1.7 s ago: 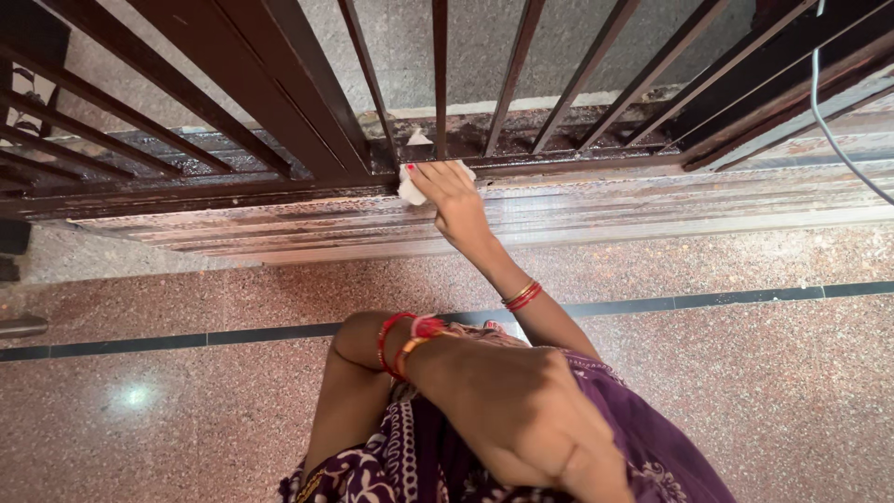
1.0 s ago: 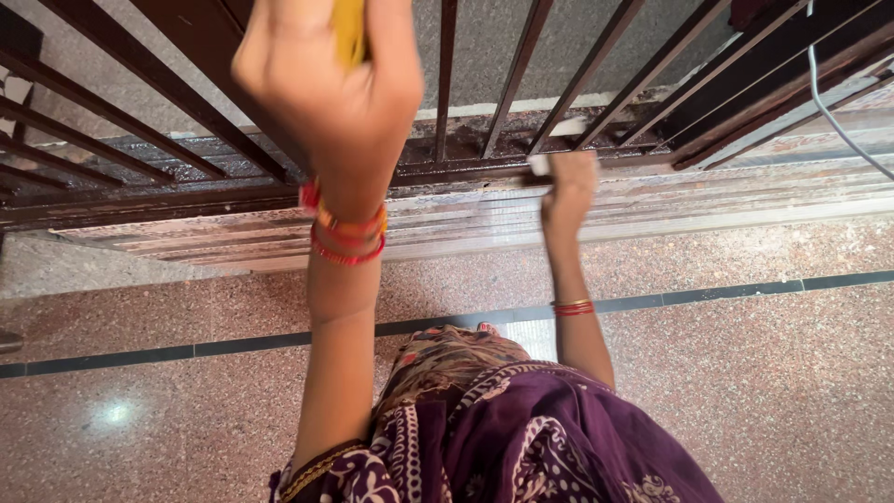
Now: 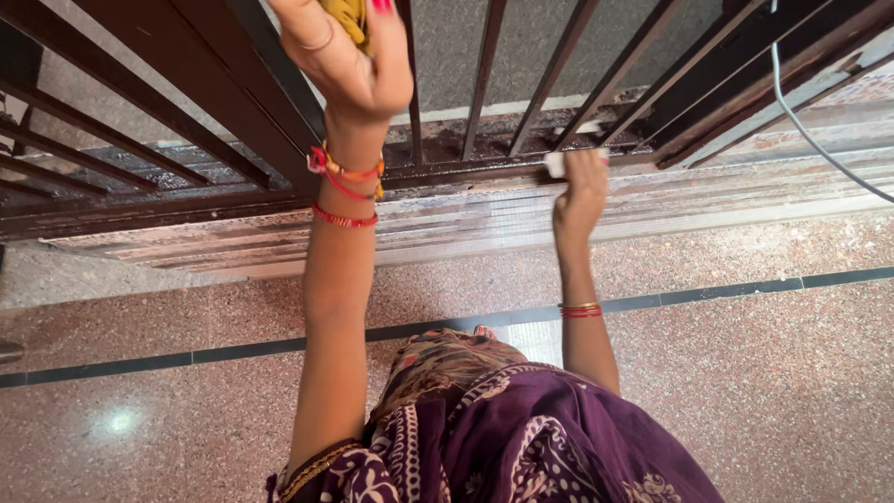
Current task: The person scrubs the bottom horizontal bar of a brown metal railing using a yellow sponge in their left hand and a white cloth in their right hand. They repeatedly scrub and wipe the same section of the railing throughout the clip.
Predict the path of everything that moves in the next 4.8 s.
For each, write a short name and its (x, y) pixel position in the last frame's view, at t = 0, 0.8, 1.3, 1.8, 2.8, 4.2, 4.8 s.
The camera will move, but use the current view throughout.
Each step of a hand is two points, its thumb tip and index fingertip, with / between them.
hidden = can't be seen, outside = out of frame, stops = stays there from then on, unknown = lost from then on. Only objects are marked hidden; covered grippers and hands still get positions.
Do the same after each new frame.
white cloth: (559, 163) (504, 188) (579, 165) (463, 172) (482, 168) (469, 176) (430, 175)
yellow sponge: hidden (498, 214) (499, 171) (501, 125) (537, 126) (483, 124) hidden
right hand: (578, 184)/(562, 162) (508, 218)/(504, 201) (580, 186)/(588, 161) (486, 179)/(472, 160) (502, 170)/(490, 160) (489, 176)/(477, 159) (460, 186)/(437, 154)

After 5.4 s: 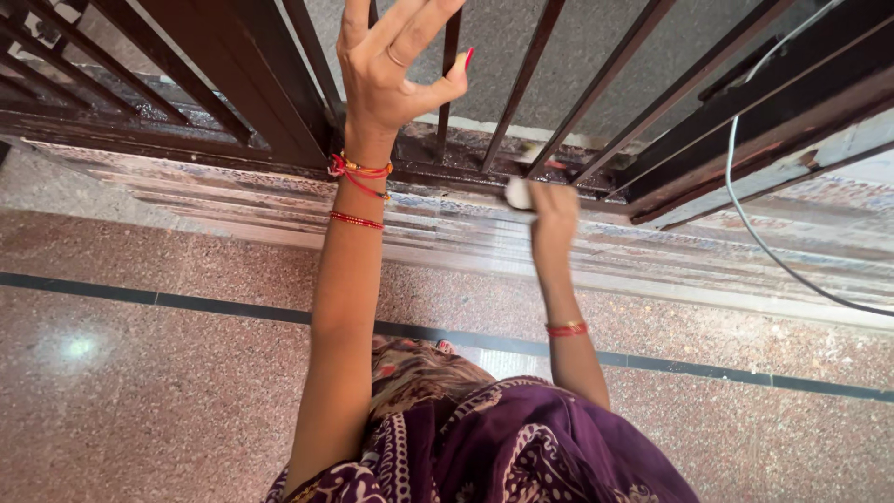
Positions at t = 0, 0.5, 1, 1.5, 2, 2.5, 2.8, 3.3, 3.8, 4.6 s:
white cloth: (520, 193) (429, 182) (503, 184) (512, 183) (449, 172) (473, 188) (479, 197) (497, 205) (537, 203) (476, 177)
yellow sponge: hidden (479, 147) (554, 161) (555, 164) (486, 139) (458, 211) (431, 189) (413, 137) (418, 134) (421, 134)
left hand: (452, 48)/outside (455, 44)/outside (459, 42)/(466, 3) (460, 52)/(463, 9) (425, 107)/(428, 80) (449, 194)/(456, 190) (421, 176)/(423, 174) (405, 151)/(406, 143) (403, 166)/(422, 145) (404, 167)/(429, 148)
right hand: (538, 196)/(527, 180) (457, 196)/(441, 167) (518, 200)/(511, 175) (525, 190)/(526, 156) (463, 189)/(456, 157) (467, 211)/(463, 204) (481, 214)/(472, 212) (499, 221)/(492, 217) (534, 221)/(544, 193) (477, 178)/(483, 155)

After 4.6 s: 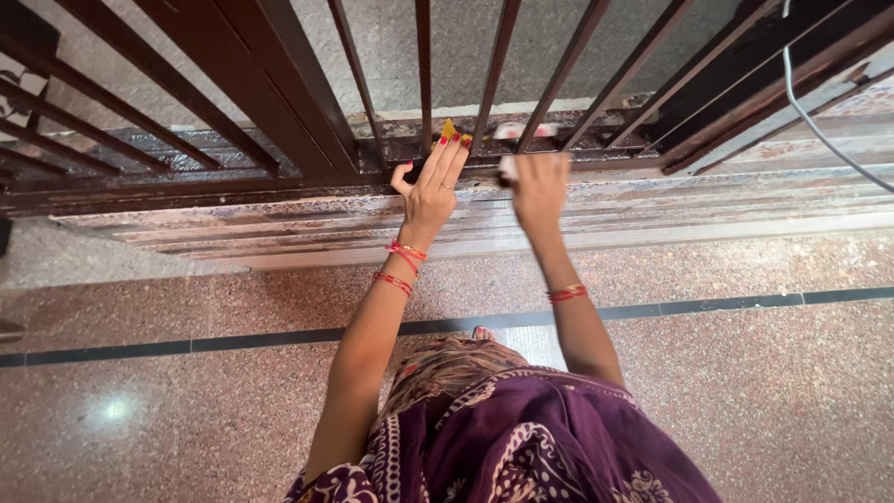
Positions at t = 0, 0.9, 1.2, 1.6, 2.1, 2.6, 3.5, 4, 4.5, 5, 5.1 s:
white cloth: (513, 165) (472, 176) (574, 171) (520, 176) (562, 179) (525, 176) (617, 70) outside (561, 135) (562, 181) (557, 181)
left hand: (438, 170)/(462, 146) (452, 173)/(462, 154) (465, 171)/(464, 153) (465, 169)/(457, 152) (459, 172)/(453, 156) stops
right hand: (513, 166)/(516, 142) (475, 190)/(469, 168) (569, 172)/(574, 167) (518, 181)/(524, 167) (567, 176)/(559, 164) (532, 195)/(527, 169) (618, 105)/(633, 47) outside (574, 145)/(573, 115) (579, 207)/(563, 173) (570, 202)/(559, 169)

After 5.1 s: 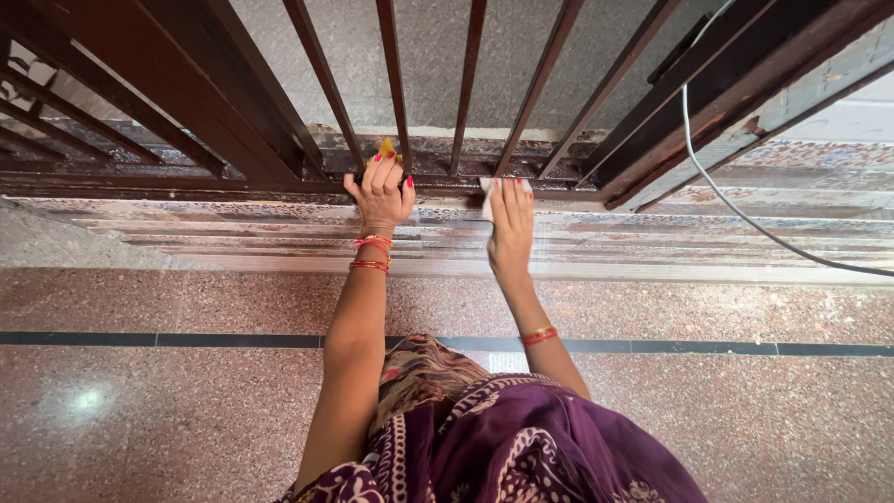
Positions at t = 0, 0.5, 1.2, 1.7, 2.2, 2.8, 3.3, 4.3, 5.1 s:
white cloth: (492, 196) (433, 151) (449, 192) (537, 180) (668, 23) (563, 139) (560, 183) (577, 164) (590, 175)
yellow sponge: (387, 148) (389, 149) (393, 150) (394, 150) (395, 145) (398, 146) (398, 146) (402, 148) (407, 149)
left hand: (407, 179)/(400, 166) (403, 180)/(401, 167) (408, 179)/(406, 167) (406, 179)/(405, 166) (407, 177)/(407, 163) (411, 177)/(410, 163) (412, 178)/(411, 164) (417, 178)/(416, 164) (420, 180)/(420, 165)
right hand: (504, 217)/(493, 185) (428, 192)/(412, 164) (470, 209)/(456, 182) (557, 199)/(547, 180) (621, 32)/(719, 3) (563, 142)/(579, 121) (553, 202)/(560, 169) (568, 194)/(572, 151) (556, 192)/(563, 177)

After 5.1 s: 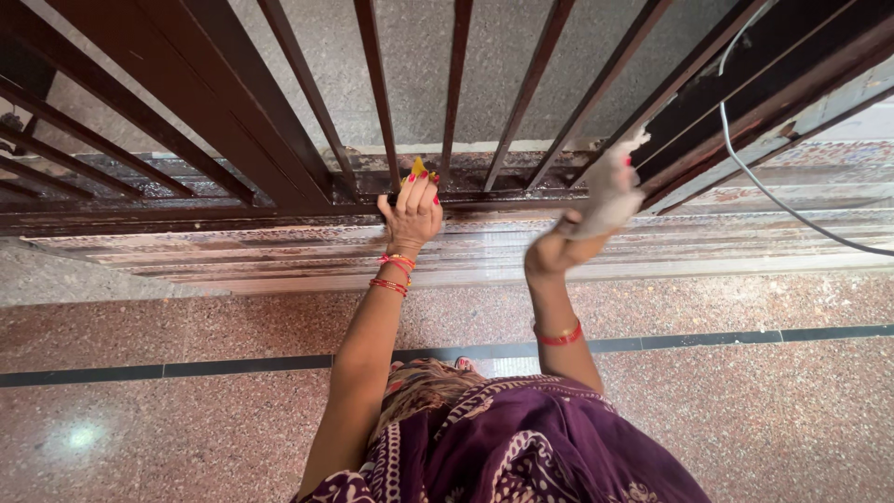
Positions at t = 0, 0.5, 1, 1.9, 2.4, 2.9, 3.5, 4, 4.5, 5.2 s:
white cloth: (610, 187) (553, 54) (512, 111) (451, 129) (495, 29) (456, 136) (465, 196) (400, 169) (384, 70) (395, 175)
left hand: (433, 198)/(433, 183) (435, 198)/(435, 184) (435, 198)/(436, 183) (435, 199)/(435, 177) (440, 203)/(438, 185) (442, 203)/(441, 183) (445, 206)/(443, 185) (444, 210)/(436, 192) (453, 214)/(443, 195) (445, 213)/(438, 192)
right hand: (578, 205)/(583, 190) (544, 75)/(565, 25) (515, 121)/(518, 78) (441, 167)/(469, 120) (482, 67)/(464, 28) (457, 139)/(449, 113) (452, 208)/(459, 193) (404, 169)/(402, 138) (396, 90)/(400, 34) (410, 176)/(408, 141)

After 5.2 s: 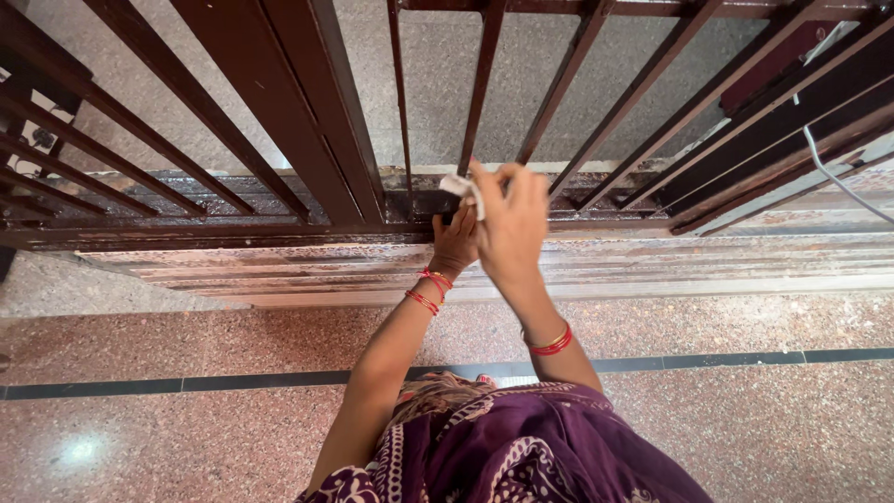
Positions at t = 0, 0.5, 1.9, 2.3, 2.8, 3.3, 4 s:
white cloth: (462, 190) (474, 76) (546, 90) (494, 194) (641, 80) (534, 187) (689, 55)
yellow sponge: hidden (472, 193) (468, 191) (458, 183) stops
left hand: (486, 226)/(480, 206) (487, 223)/(487, 208) (480, 222)/(481, 203) (479, 215)/(471, 199) (470, 213)/(471, 200) stops
right hand: (477, 191)/(478, 158) (468, 89)/(487, 72) (546, 131)/(532, 104) (506, 220)/(491, 193) (627, 130)/(625, 98) (544, 208)/(531, 180) (672, 104)/(680, 63)

